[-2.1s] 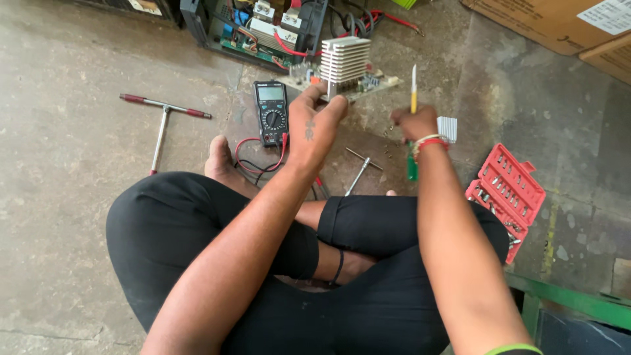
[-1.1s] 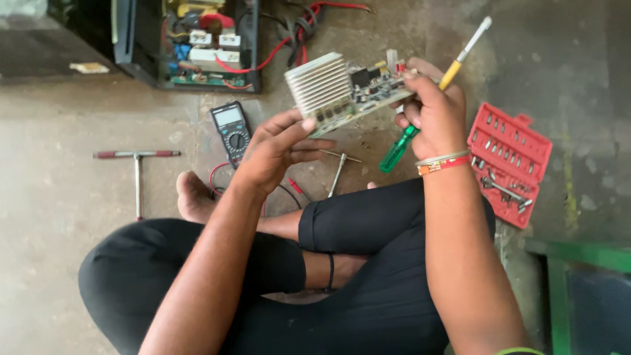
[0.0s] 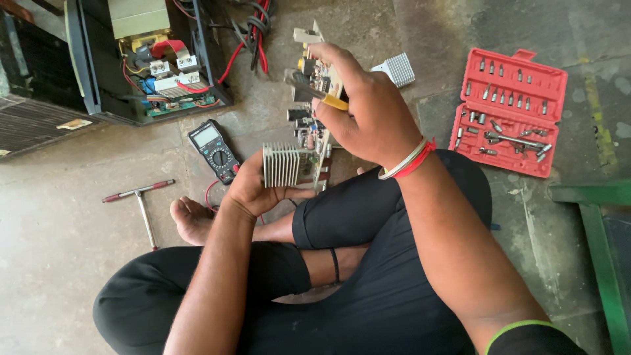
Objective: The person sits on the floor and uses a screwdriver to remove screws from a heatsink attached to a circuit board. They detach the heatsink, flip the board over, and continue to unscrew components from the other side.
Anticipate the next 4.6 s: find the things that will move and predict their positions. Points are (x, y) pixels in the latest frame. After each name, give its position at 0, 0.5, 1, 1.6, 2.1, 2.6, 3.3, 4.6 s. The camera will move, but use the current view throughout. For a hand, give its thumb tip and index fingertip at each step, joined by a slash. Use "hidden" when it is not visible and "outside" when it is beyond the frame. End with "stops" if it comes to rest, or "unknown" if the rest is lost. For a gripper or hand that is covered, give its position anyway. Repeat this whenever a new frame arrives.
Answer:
green circuit board with finned heatsink: (314, 123) (295, 156) (287, 110) (333, 115) (329, 104) (261, 100) (207, 106) (163, 109)
screwdriver with green handle and yellow shaft: (340, 105) (304, 142) (317, 125) (357, 81) (360, 70) (349, 96) (360, 66) (255, 164)
left hand: (278, 147)/(308, 149) (299, 175)/(303, 176) (297, 145)/(294, 139) (292, 137)/(291, 134) (322, 165)/(315, 132) (231, 145)/(231, 124) (213, 142)/(200, 118) (193, 141)/(177, 128)
right hand: (316, 101)/(314, 45) (286, 148)/(275, 90) (295, 127)/(283, 67) (346, 79)/(358, 20) (344, 69)/(365, 23) (330, 74)/(322, 68) (357, 79)/(350, 62) (269, 180)/(250, 155)

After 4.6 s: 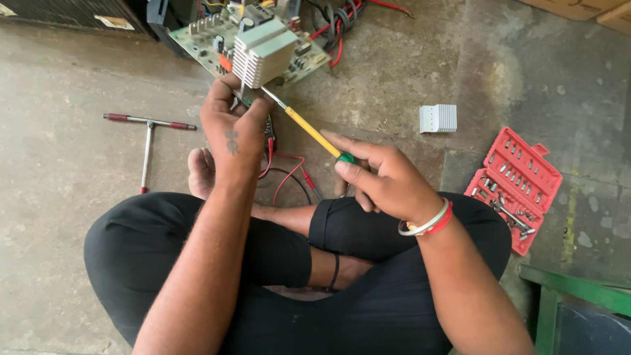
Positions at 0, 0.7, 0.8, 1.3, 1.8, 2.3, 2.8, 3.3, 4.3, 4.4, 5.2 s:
green circuit board with finned heatsink: (252, 51) (251, 55) (251, 57) (249, 54) (255, 55) (267, 51) (272, 55) (272, 54) (274, 59) (275, 59) (280, 62)
screwdriver with green handle and yellow shaft: (328, 147) (319, 145) (319, 146) (315, 136) (328, 133) (365, 126) (366, 130) (365, 129) (357, 131) (357, 132) (358, 125)
left hand: (265, 96)/(255, 77) (262, 90)/(245, 89) (263, 93)/(248, 84) (258, 85)/(243, 81) (270, 88)/(248, 76) (299, 106)/(284, 80) (300, 106)/(283, 81) (300, 105)/(283, 80) (296, 96)/(281, 85) (296, 96)/(281, 85) (299, 91)/(289, 85)
right hand: (339, 168)/(323, 136) (335, 157)/(317, 143) (323, 159)/(312, 138) (331, 146)/(321, 133) (328, 156)/(335, 130) (362, 136)/(374, 124) (358, 137)/(369, 124) (359, 139)/(368, 126) (358, 135)/(359, 133) (357, 135)/(359, 133) (358, 129)/(358, 136)

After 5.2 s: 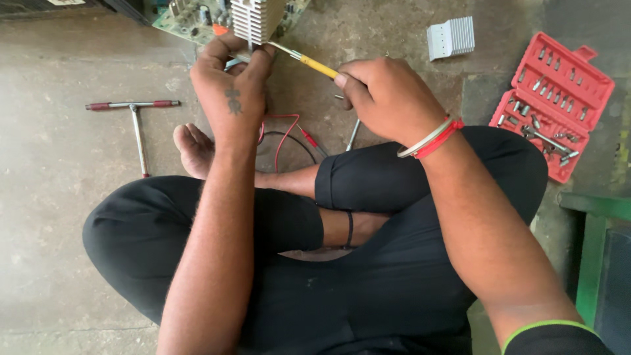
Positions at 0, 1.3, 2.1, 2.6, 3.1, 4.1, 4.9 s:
green circuit board with finned heatsink: (235, 18) (249, 39) (274, 54) (273, 56) (272, 59) (286, 53) (269, 53)
screwdriver with green handle and yellow shaft: (337, 76) (346, 67) (343, 61) (349, 66) (354, 71) (335, 62) (341, 73)
left hand: (264, 49)/(253, 44) (274, 53)/(262, 45) (283, 47)/(277, 52) (280, 52)/(276, 59) (280, 47)/(278, 60) (284, 55)/(284, 46) (280, 55)/(277, 44)
right hand: (337, 81)/(340, 89) (336, 72)/(348, 70) (338, 67)/(348, 61) unknown

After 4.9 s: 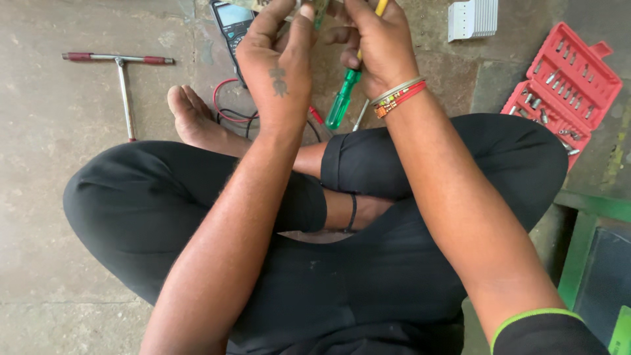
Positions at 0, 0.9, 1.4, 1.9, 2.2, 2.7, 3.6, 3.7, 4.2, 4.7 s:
green circuit board with finned heatsink: (296, 8) outside (372, 12) (398, 30) (398, 30) (398, 30) outside outside outside outside
screwdriver with green handle and yellow shaft: (367, 41) (451, 50) (482, 53) hidden hidden hidden (467, 29) outside (463, 10) outside
left hand: (303, 14)/(300, 2) (316, 23)/(313, 14) (295, 46)/(291, 39) (256, 46)/(254, 47) (349, 53)/(350, 37) (373, 37)/(369, 13) outside outside (311, 43)/outside outside

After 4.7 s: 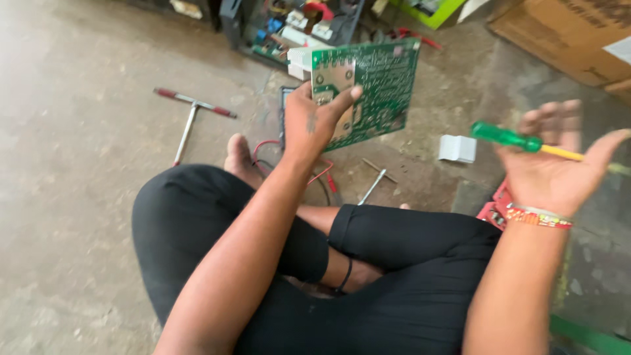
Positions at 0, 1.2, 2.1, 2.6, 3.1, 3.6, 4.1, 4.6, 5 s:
green circuit board with finned heatsink: (361, 93) (378, 83) (375, 85) (374, 99) (407, 111) (385, 85) (372, 69) (368, 69) (363, 76)
screwdriver with green handle and yellow shaft: (552, 150) (385, 156) (394, 157) (461, 163) (388, 152) (386, 163) (431, 137) (383, 123) (370, 127)
left hand: (355, 92)/(347, 85) (365, 86)/(356, 74) (367, 89)/(352, 84) (353, 82)/(354, 80) (367, 80)/(382, 95) (342, 70)/(348, 75) (312, 46)/(338, 50) (319, 56)/(338, 61) (327, 75)/(336, 77)
right hand: (613, 129)/(562, 116) (393, 181)/(388, 144) (406, 175)/(394, 146) (432, 153)/(426, 146) (385, 160)/(383, 158) (387, 170)/(385, 160) (461, 145)/(452, 137) (420, 143)/(415, 130) (396, 150)/(393, 138)

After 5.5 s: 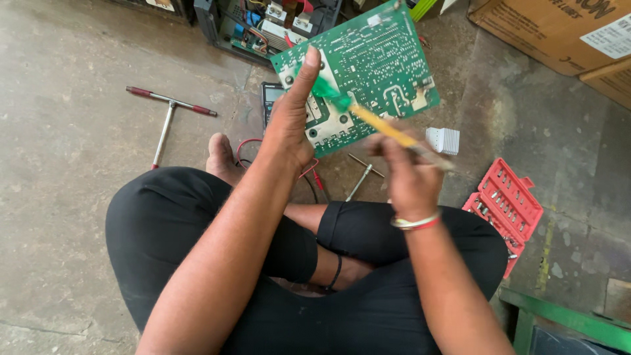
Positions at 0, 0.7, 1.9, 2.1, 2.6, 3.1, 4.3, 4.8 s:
green circuit board with finned heatsink: (355, 81) (346, 84) (362, 100) (354, 90) (348, 86) (338, 80) (349, 93) (346, 114)
screwdriver with green handle and yellow shaft: (369, 117) (351, 182) (363, 158) (362, 155) (422, 148) (356, 164) (369, 156) (373, 156)
left hand: (312, 64)/(334, 71) (345, 82)/(328, 77) (360, 95)/(339, 91) (356, 89)/(333, 83) (343, 69)/(325, 71) (331, 63)/(322, 64) (349, 83)/(327, 78) (348, 105)/(331, 94)
right hand: (392, 141)/(387, 127) (362, 188)/(347, 173) (370, 159)/(350, 165) (367, 154)/(354, 168) (424, 146)/(407, 140) (371, 186)/(353, 155) (396, 172)/(370, 156) (397, 170)/(367, 158)

